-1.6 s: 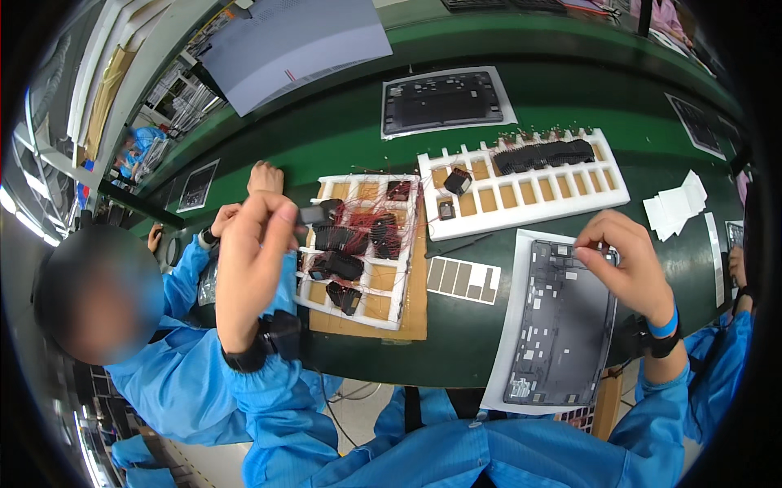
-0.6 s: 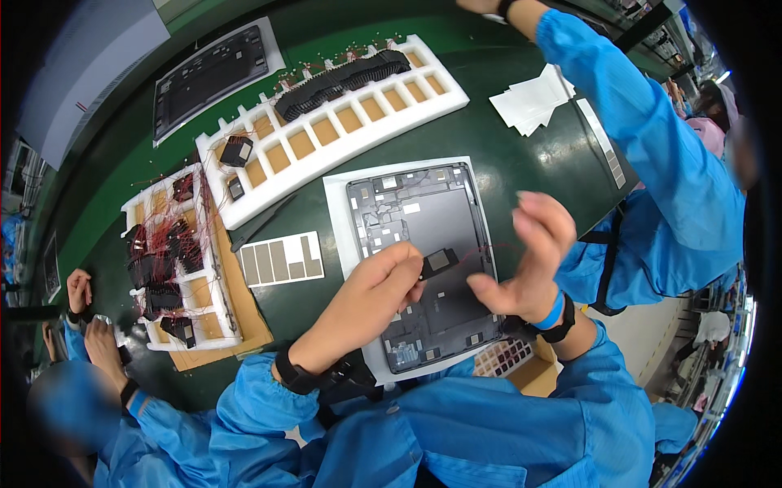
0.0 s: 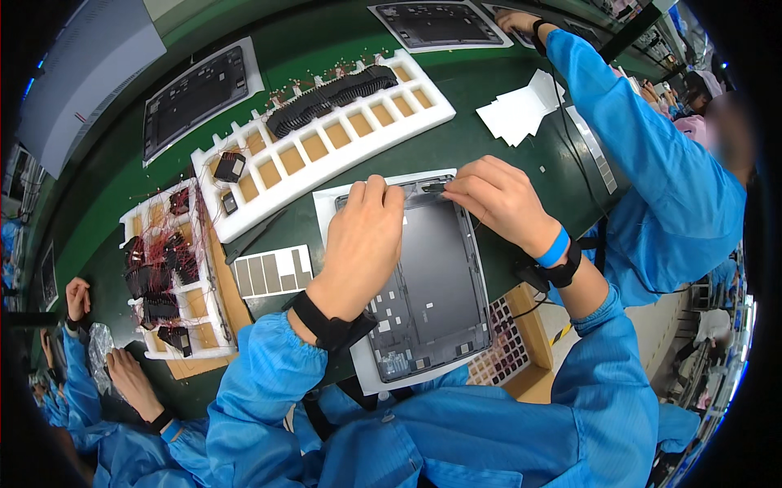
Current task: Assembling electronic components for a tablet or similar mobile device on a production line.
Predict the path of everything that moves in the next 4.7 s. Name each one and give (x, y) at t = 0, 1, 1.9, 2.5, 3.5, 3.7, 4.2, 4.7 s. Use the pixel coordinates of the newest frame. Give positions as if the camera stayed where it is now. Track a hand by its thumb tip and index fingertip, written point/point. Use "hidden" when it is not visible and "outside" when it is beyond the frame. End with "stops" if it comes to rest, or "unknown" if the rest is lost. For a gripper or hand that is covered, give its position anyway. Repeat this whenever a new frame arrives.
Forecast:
dark tablet housing on white sheet: (422, 278) (422, 278) (419, 270) (398, 261) (250, 59) (254, 63) (239, 71) (231, 68)
dark tablet housing on white sheet: (195, 100) (195, 100) (195, 100) (195, 100) (153, 138) (158, 138) (139, 141) (111, 156)
left hand: (398, 216)/(394, 203) (406, 239)/(416, 194) (343, 354)/(346, 317) (329, 229)/(331, 187) (117, 159)/(116, 160) (118, 158)/(116, 166) (107, 146)/(104, 143) (206, 134)/(195, 120)
right hand: (453, 196)/(461, 189) (435, 202)/(438, 188) (489, 304)/(473, 325) (521, 269)/(505, 262) (309, 28)/(309, 34) (315, 37)/(317, 38) (305, 32)/(305, 20) (400, 31)/(402, 30)

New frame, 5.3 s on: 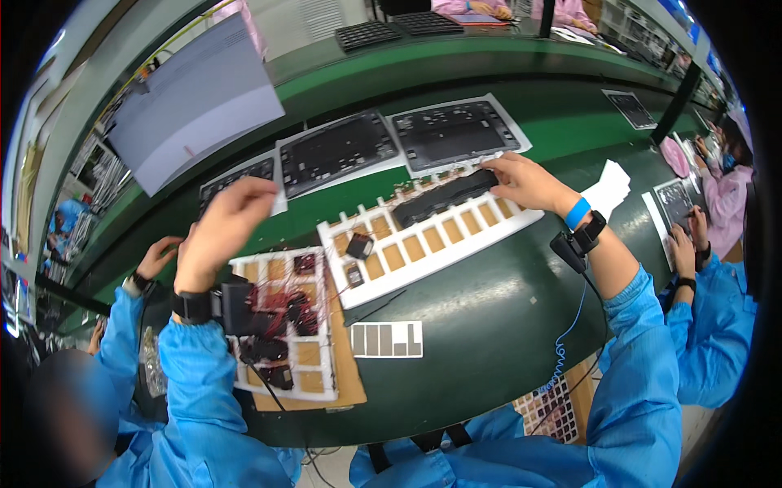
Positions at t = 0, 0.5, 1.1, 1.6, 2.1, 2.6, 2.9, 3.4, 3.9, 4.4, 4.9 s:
small black wired speaker module: hidden hidden (347, 237) (223, 185) hidden hidden hidden hidden hidden hidden hidden
left hand: (270, 202)/(276, 193) (367, 247)/(360, 233) (353, 232)/(347, 222) (228, 187)/(224, 180) (231, 193)/(230, 184) (230, 192)/(227, 192) (231, 193)/(228, 193) (234, 199)/(229, 201) (224, 202)/(220, 200) (218, 201)/(214, 202) (197, 220)/(195, 223)
right hand: (498, 189)/(486, 168) (493, 187)/(491, 165) (382, 248)/(377, 233) (393, 253)/(389, 239) (448, 250)/(444, 243) (471, 250)/(468, 244) (469, 251)/(467, 244) (468, 251)/(467, 245) (465, 242)/(465, 237) (445, 252)/(445, 246) (360, 265)/(353, 258)

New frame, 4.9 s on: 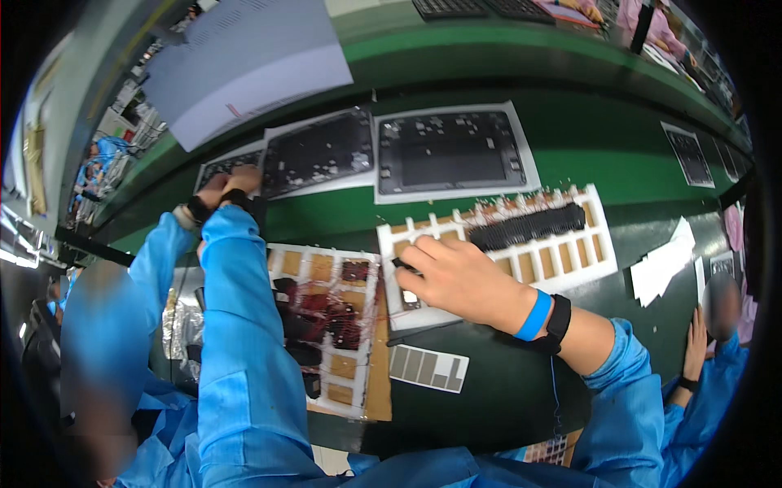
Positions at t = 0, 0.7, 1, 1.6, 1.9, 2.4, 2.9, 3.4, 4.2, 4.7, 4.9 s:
small black wired speaker module: hidden (422, 248) (418, 245) (541, 131) (501, 92) (479, 116) (479, 113) (462, 115) (442, 127) (432, 134) (431, 136)
left hand: (247, 172)/(245, 174) (228, 190)/(242, 154) (400, 284)/(405, 244) (483, 365)/(489, 354) (504, 400)/(510, 391) (502, 398)/(508, 389) (503, 395)/(508, 388) (504, 390)/(505, 386) (500, 391)/(503, 385) stops
right hand: (423, 283)/(418, 275) (443, 251)/(439, 242) (431, 249)/(440, 236) (542, 123)/(536, 116) (526, 90)/(515, 83) (479, 114)/(491, 117) (480, 105)/(480, 101) (462, 114)/(474, 119) (446, 129)/(458, 132) (428, 129)/(446, 131) (426, 130)/(443, 131)

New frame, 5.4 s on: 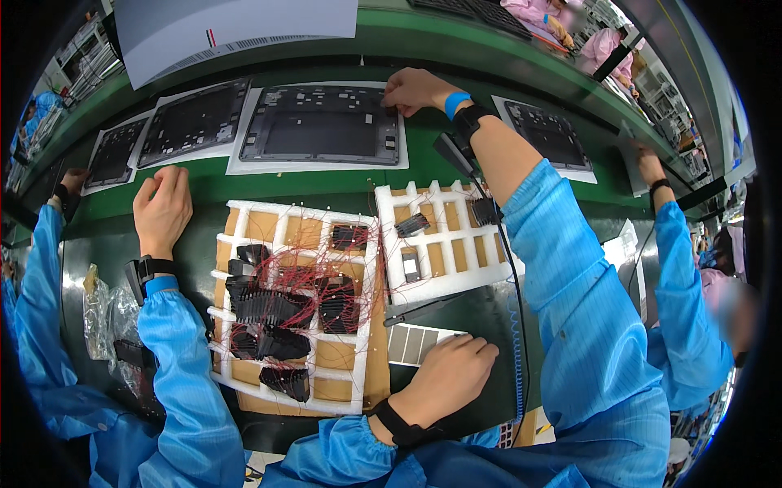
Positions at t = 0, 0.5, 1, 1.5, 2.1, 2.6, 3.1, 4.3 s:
dark tablet housing on white sheet: (320, 124) (320, 124) (320, 124) (320, 124) (320, 124) (320, 124) (300, 119) (225, 128)
small black wired speaker module: (390, 107) (380, 107) (368, 102) hidden hidden hidden hidden hidden
left hand: (490, 361)/(489, 356) (488, 360)/(488, 354) (508, 386)/(516, 374) (330, 109)/(313, 117) (308, 121)/(291, 127) (299, 117)/(285, 121) (315, 118)/(297, 117) (234, 273)/(225, 251)
right hand: (384, 102)/(390, 102) (380, 97)/(376, 102) (428, 80)/(428, 79) (535, 295)/(532, 290) (533, 309)/(532, 307) (532, 308)/(530, 306) (531, 307)/(530, 306) (531, 296)/(528, 294)

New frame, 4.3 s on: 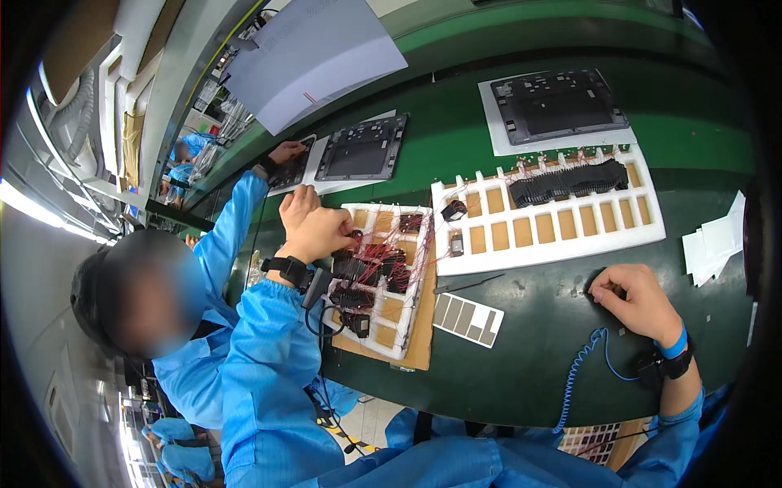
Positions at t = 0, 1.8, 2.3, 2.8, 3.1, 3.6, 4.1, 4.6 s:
small black wired speaker module: (353, 238) hidden (328, 173) (349, 181) (349, 183) (353, 178) (354, 175) hidden
left hand: (352, 247)/(345, 232) (314, 211)/(319, 206) (328, 164)/(334, 167) (349, 175)/(346, 174) (351, 171)/(344, 174) (355, 169)/(344, 175) (355, 168)/(347, 173) (347, 154)/(342, 162)
right hand: (601, 292)/(601, 291) (600, 290)/(600, 288) (603, 290)/(603, 289) (608, 278)/(606, 284) stops

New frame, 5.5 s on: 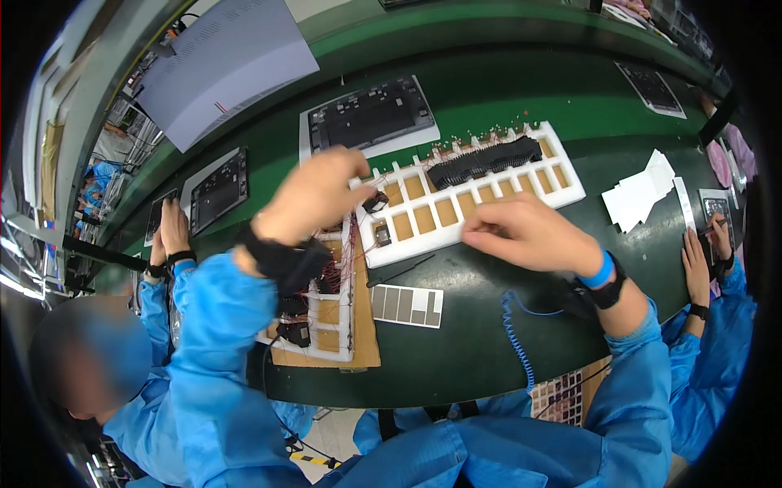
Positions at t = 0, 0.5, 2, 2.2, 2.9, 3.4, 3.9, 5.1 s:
small black wired speaker module: (375, 201) (372, 195) (407, 190) (399, 170) (352, 107) hidden hidden hidden
left hand: (365, 187)/(357, 171) (370, 198)/(373, 184) (398, 198)/(397, 192) (396, 165)/(394, 163) (354, 106)/(349, 113) (352, 103)/(342, 107) (345, 115)/(339, 117) (276, 244)/(266, 232)
right hand: (474, 235)/(476, 235) (418, 223)/(421, 221) (411, 195)/(422, 207) (434, 191)/(445, 198) (493, 228)/(497, 228) (490, 228)/(496, 228) (490, 229)/(496, 229) (493, 217)/(499, 219)

